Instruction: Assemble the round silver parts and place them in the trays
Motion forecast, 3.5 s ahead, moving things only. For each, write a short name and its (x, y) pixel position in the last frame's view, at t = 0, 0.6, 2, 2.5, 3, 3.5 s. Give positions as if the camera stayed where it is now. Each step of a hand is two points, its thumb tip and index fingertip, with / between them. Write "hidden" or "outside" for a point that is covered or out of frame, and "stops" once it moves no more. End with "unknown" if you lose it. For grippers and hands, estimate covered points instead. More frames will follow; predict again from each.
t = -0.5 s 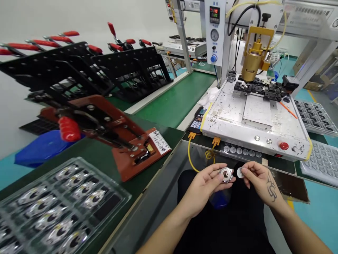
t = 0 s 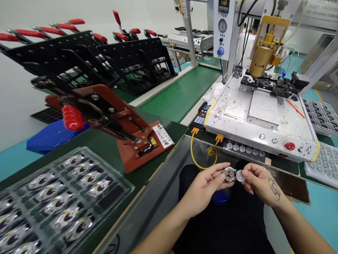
round silver watch case: (229, 174) (229, 176) (221, 169) (213, 172) (203, 147) (178, 146)
small silver disc: (240, 176) (231, 178) (221, 168) (213, 173) (203, 147) (178, 146)
red toggle press handle: (73, 118) (73, 118) (73, 118) (73, 118) (57, 131) (69, 117)
left hand: (227, 175)/(231, 164) (228, 178)/(232, 166) (223, 174)/(221, 170) (216, 175)/(215, 174) (102, 116)/(69, 148) (90, 140)/(85, 141)
right hand: (242, 171)/(244, 178) (234, 174)/(237, 180) (223, 170)/(223, 169) (216, 182)/(209, 168) (202, 155)/(199, 141) (176, 152)/(175, 143)

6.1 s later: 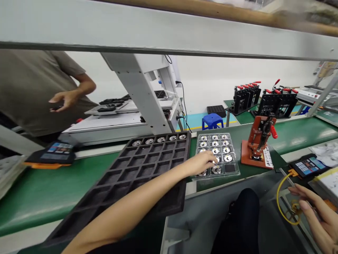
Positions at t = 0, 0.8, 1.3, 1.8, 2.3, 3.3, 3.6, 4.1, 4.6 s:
round silver watch case: hidden outside outside outside outside (335, 197) outside outside outside
round silver watch case: (217, 170) (319, 201) outside outside outside outside stops
left hand: (212, 164)/(215, 162) (329, 204)/outside outside outside outside outside outside outside outside
right hand: (299, 204)/(295, 188) (323, 212)/(321, 189) outside outside outside unknown

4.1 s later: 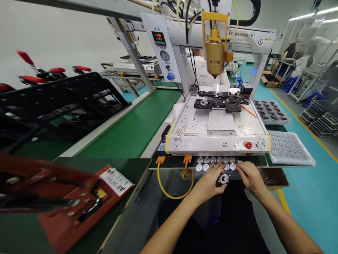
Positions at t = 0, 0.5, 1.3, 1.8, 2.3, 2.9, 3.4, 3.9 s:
round silver watch case: (224, 179) (223, 177) (219, 177) (212, 186) (211, 190) (212, 190) (206, 183) (188, 193)
small silver disc: hidden hidden (233, 174) (225, 183) (212, 190) (212, 191) (206, 182) (188, 194)
left hand: (223, 185)/(226, 177) (222, 182)/(226, 175) (224, 185)/(218, 173) (209, 186)/(213, 176) (208, 191)/(213, 178) (212, 193)/(215, 179) (203, 191)/(201, 169) (188, 195)/(187, 198)
right hand: (237, 169)/(234, 167) (235, 174)/(231, 173) (233, 172)/(234, 172) (226, 178)/(230, 185) (215, 185)/(221, 191) (215, 186)/(221, 192) (208, 186)/(208, 185) (193, 203)/(181, 190)

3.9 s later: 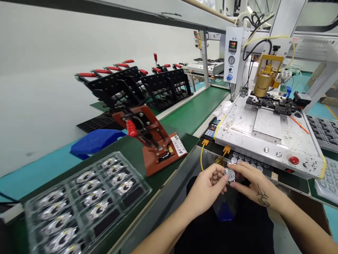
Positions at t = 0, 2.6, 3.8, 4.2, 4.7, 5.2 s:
round silver watch case: (230, 175) (156, 162) hidden hidden hidden hidden
round silver watch case: (267, 102) (267, 102) (267, 102) (267, 102) (267, 102) (259, 104)
round silver watch case: (71, 250) (71, 250) outside (193, 176) (249, 155) (327, 164)

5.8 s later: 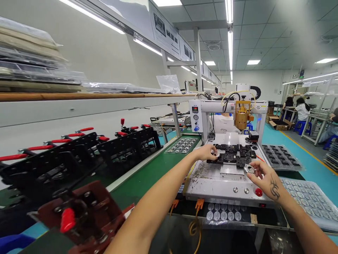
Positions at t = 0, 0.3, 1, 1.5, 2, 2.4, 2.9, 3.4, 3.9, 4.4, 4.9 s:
round silver watch case: (215, 152) (209, 148) (186, 186) (231, 224) (233, 231) (232, 231) (233, 220) (221, 230) (217, 237) (216, 241) (218, 242)
round silver watch case: (250, 169) (222, 159) (216, 158) (216, 158) (216, 158) (216, 158) hidden hidden hidden hidden hidden
small silver disc: hidden hidden hidden hidden hidden hidden (256, 223) (238, 233) (232, 241) (223, 248) (223, 247)
left hand: (216, 159)/(216, 153) (214, 153)/(212, 146) (190, 193)/(189, 179) (231, 236)/(232, 220) (233, 247)/(236, 232) (232, 247)/(235, 232) (236, 233)/(236, 218) (222, 233)/(224, 225) (218, 240)/(223, 229) (219, 245)/(224, 231) (223, 250)/(226, 233)
right hand: (248, 174)/(250, 168) (222, 163)/(224, 159) (225, 155)/(225, 154) (268, 198)/(273, 200) (241, 222)/(238, 216) (248, 239)/(242, 237) (256, 219)/(254, 217) (238, 227)/(241, 233) (232, 234)/(239, 247) (225, 239)/(231, 251) (225, 241)/(231, 251)

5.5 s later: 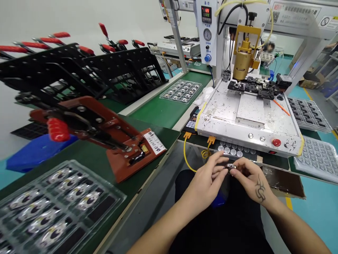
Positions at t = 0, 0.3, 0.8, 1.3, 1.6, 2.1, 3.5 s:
round silver watch case: hidden hidden hidden hidden (97, 170) (108, 166) hidden
round silver watch case: (230, 167) (224, 168) (219, 174) (164, 185) (88, 182) (110, 163) (32, 212)
small silver disc: (231, 166) (225, 166) (222, 171) (202, 155) (172, 145) (148, 148) hidden
red toggle press handle: (58, 130) (58, 130) (58, 130) (65, 133) outside (23, 72) outside
left hand: (227, 173)/(227, 154) (226, 173)/(225, 171) (220, 172)/(221, 174) (84, 135)/(87, 153) unknown
right hand: (231, 170)/(231, 171) (227, 168)/(227, 169) (221, 177)/(219, 163) (206, 164)/(198, 151) (173, 154)/(170, 142) (152, 154)/(148, 145) unknown

